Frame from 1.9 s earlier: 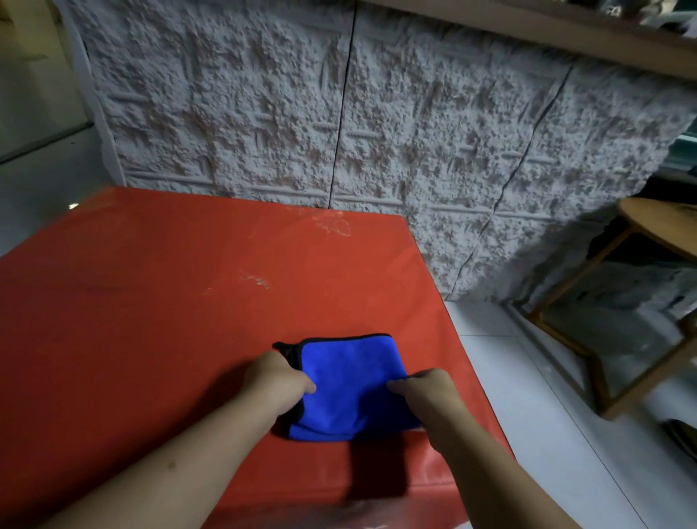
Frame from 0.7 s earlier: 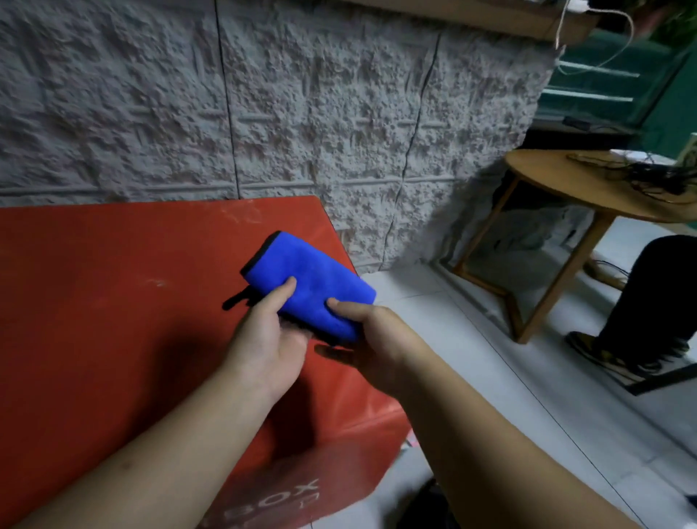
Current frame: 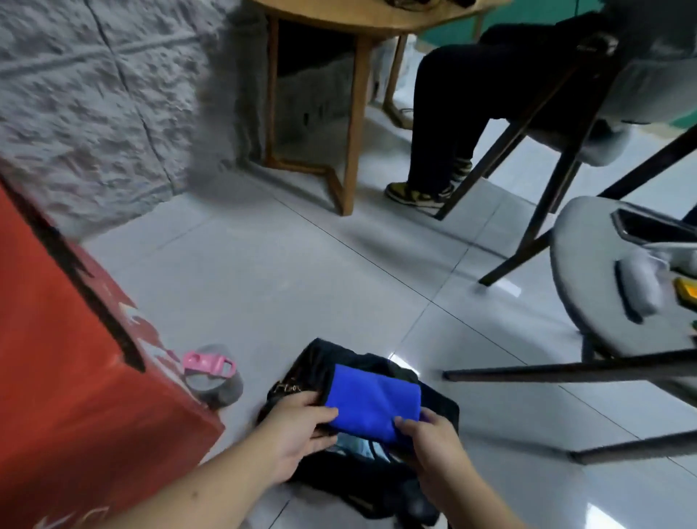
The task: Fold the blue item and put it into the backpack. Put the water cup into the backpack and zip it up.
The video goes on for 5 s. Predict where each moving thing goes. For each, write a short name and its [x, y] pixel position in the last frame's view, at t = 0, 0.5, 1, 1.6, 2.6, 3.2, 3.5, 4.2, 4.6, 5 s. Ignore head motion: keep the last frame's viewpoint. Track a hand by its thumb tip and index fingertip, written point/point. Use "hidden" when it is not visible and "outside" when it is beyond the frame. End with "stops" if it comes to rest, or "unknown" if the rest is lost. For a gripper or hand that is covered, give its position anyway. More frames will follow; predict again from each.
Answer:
blue cloth with black trim: [371, 402] [369, 410] [355, 403] [370, 410] stops
water cup with gray and pink lid: [212, 377] [212, 377] [212, 377] hidden [316, 330] [330, 347] [332, 349] [315, 359] [315, 360] [294, 361]
black duffel bag: [357, 442] [357, 442] [357, 442] [359, 422] [336, 407] [360, 432] [359, 426] [361, 432] [359, 428] [353, 425]
left hand: [338, 416]/[341, 400] [341, 421]/[333, 403] [335, 389]/[328, 390] [230, 374]/[220, 354] [286, 316]/[289, 289] [292, 388]/[290, 389] [297, 409]/[279, 406] [276, 402]/[281, 405] [270, 372]/[266, 397] [266, 373]/[260, 389]
right hand: [395, 431]/[393, 420] [388, 418]/[396, 422] [362, 389]/[369, 392] [332, 388]/[333, 388] [306, 347]/[327, 305] [332, 352]/[362, 338] [335, 352]/[365, 347] [320, 366]/[351, 352] [307, 376]/[341, 355] [280, 383]/[311, 356]

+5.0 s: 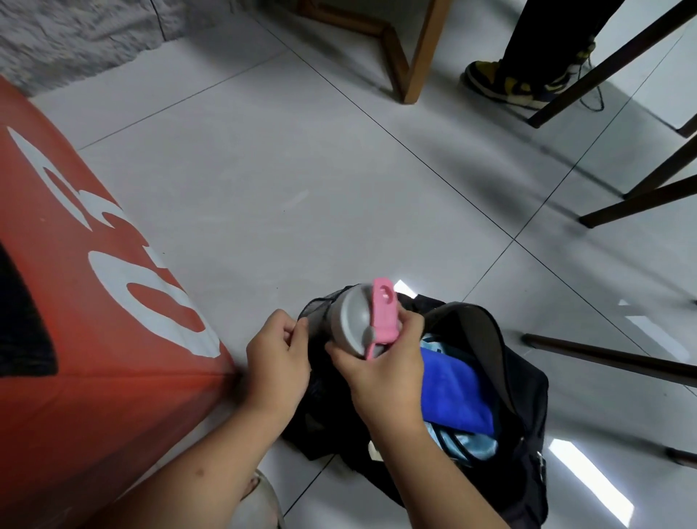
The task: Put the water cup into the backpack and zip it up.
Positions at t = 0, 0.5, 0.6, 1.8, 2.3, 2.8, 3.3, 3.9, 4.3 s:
water cup with gray and pink lid: [355, 320] [325, 323] [332, 323] [327, 330] [326, 317] stops
black duffel bag: [423, 406] [416, 403] [415, 402] [424, 411] [433, 415] [436, 412] [427, 407] stops
left hand: [301, 320]/[293, 344] [346, 328]/[308, 305] [357, 332]/[318, 304] [309, 332]/[312, 329] [347, 363]/[358, 357] [353, 347]/[349, 365] [310, 324]/[303, 336] [363, 385]/[362, 372] [358, 377]/[355, 367]
right hand: [328, 347]/[379, 310] [377, 375]/[393, 376] [368, 361]/[379, 375] [347, 361]/[345, 347] [362, 364]/[353, 358] [374, 364]/[372, 366] [417, 374]/[413, 375] [448, 395]/[445, 394] [488, 417]/[486, 417]

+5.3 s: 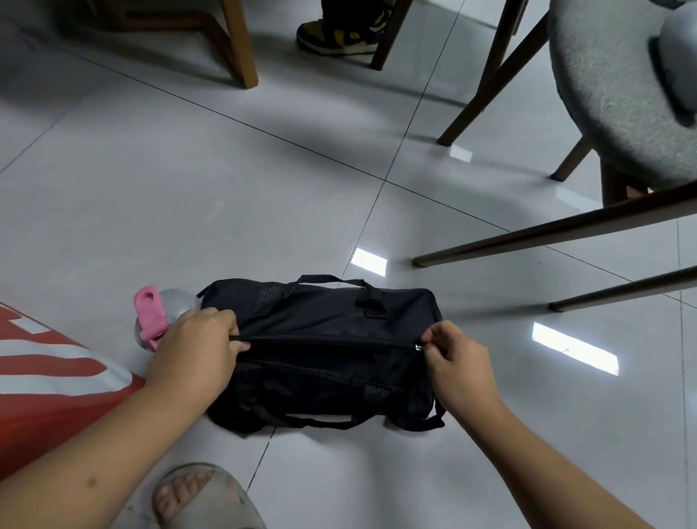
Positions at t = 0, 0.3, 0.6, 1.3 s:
left hand: [242, 346]/[228, 345] [239, 345]/[226, 346] [234, 356]/[227, 351] [248, 349]/[241, 333]
right hand: [431, 349]/[424, 347] [451, 354]/[442, 353] [453, 355]/[443, 354] [452, 339]/[443, 345]

